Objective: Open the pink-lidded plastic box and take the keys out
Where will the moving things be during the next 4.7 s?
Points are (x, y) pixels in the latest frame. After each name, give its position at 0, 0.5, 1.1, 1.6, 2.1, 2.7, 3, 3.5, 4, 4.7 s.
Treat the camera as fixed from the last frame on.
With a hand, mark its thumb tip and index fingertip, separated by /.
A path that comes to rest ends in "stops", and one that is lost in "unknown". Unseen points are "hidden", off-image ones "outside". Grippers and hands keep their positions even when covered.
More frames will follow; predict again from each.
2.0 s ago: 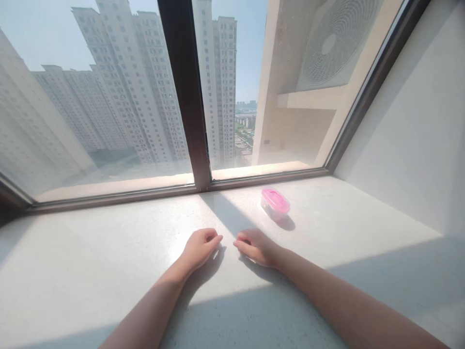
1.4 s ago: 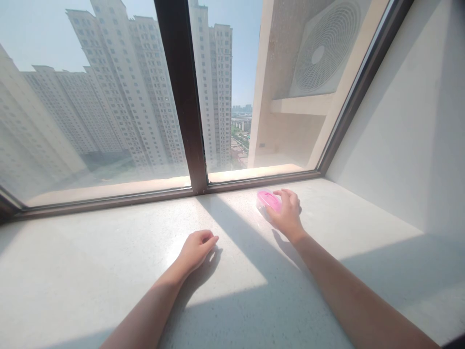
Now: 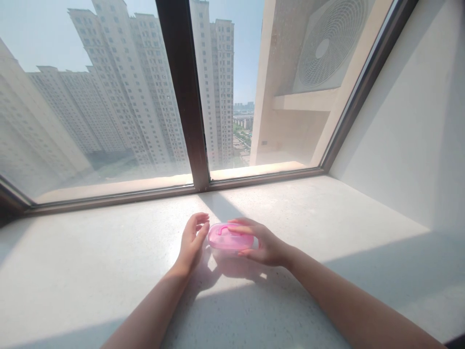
clear plastic box with pink handle: (230, 241) (227, 248) (222, 251) (222, 255) (221, 258) (223, 248) (224, 249) (228, 257) (223, 252) (221, 255)
pink oval inner lid: (230, 237) (227, 241) (222, 242) (222, 243) (221, 245) (224, 240) (226, 245) (228, 250) (223, 246) (223, 247)
left hand: (207, 223)/(209, 219) (222, 233)/(226, 230) (218, 230)/(225, 231) (219, 231)/(227, 234) (220, 235)/(227, 238) (213, 228)/(223, 229) (209, 236)/(219, 225) (210, 226)/(219, 222) (207, 222)/(215, 223) (206, 223)/(214, 222)
right hand: (239, 258)/(228, 229) (239, 259)/(225, 239) (231, 257)/(222, 249) (231, 262)/(223, 255) (229, 262)/(224, 257) (230, 266)/(226, 241) (234, 256)/(230, 234) (245, 223)/(237, 214) (233, 260)/(228, 254) (233, 256)/(232, 257)

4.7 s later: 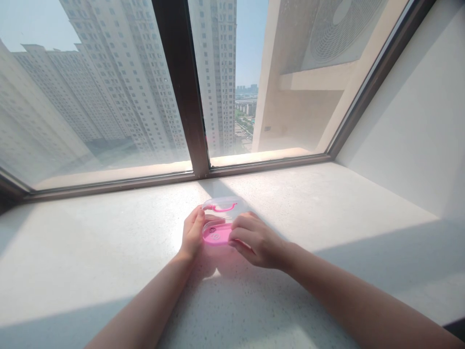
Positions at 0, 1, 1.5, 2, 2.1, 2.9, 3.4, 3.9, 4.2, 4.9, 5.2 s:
clear plastic box with pink handle: (220, 240) (224, 238) (218, 231) (211, 219) (211, 219) (224, 222) (233, 209) (232, 209) (231, 208) (226, 214) (221, 221)
pink oval inner lid: (222, 234) (226, 224) (224, 231) (212, 258) (211, 263) (211, 261) (211, 261) (198, 258) (151, 249) (137, 255) (137, 255)
bunch of keys: hidden (225, 238) (218, 228) (212, 219) (212, 219) (228, 224) (233, 210) (232, 210) (232, 210) (226, 217) (221, 222)
left hand: (205, 210)/(214, 209) (206, 210)/(216, 209) (196, 205)/(206, 204) (186, 200)/(197, 198) (186, 200)/(197, 198) (198, 203)/(207, 195) (220, 250)/(219, 249) (208, 262)/(214, 259) (161, 250)/(166, 236) (206, 209)/(204, 204) (207, 199)/(216, 207)
right hand: (233, 242)/(232, 243) (242, 222)/(233, 219) (238, 242)/(226, 243) (219, 271)/(215, 277) (217, 273)/(215, 278) (238, 212)/(229, 210) (245, 200)/(238, 201) (245, 201)/(238, 201) (244, 200)/(237, 201) (239, 208)/(231, 204) (234, 217)/(226, 208)

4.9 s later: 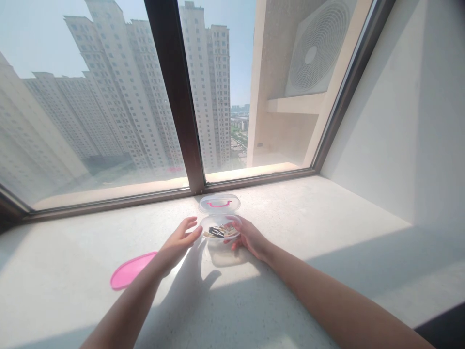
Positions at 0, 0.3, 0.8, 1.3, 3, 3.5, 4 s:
clear plastic box with pink handle: (220, 229) (215, 235) (204, 230) hidden (138, 229) (124, 225) (131, 220)
bunch of keys: (221, 232) (216, 237) (203, 231) hidden (152, 243) stops
left hand: (201, 224)/(200, 219) (202, 214)/(211, 223) (193, 212)/(198, 217) unknown
right hand: (232, 222)/(225, 219) (228, 231)/(220, 223) (228, 232)/(223, 218) (229, 228)/(225, 219) stops

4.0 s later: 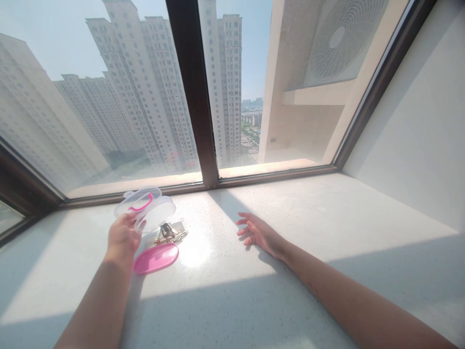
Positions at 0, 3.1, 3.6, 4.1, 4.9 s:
clear plastic box with pink handle: (150, 210) (177, 200) stops
pink oval inner lid: (155, 259) (155, 259) (167, 252) (169, 250) (169, 250)
left hand: (138, 214)/(138, 211) (165, 199)/(157, 197) (174, 237)/(165, 224) (189, 220)/(185, 217) (181, 222)/(178, 220)

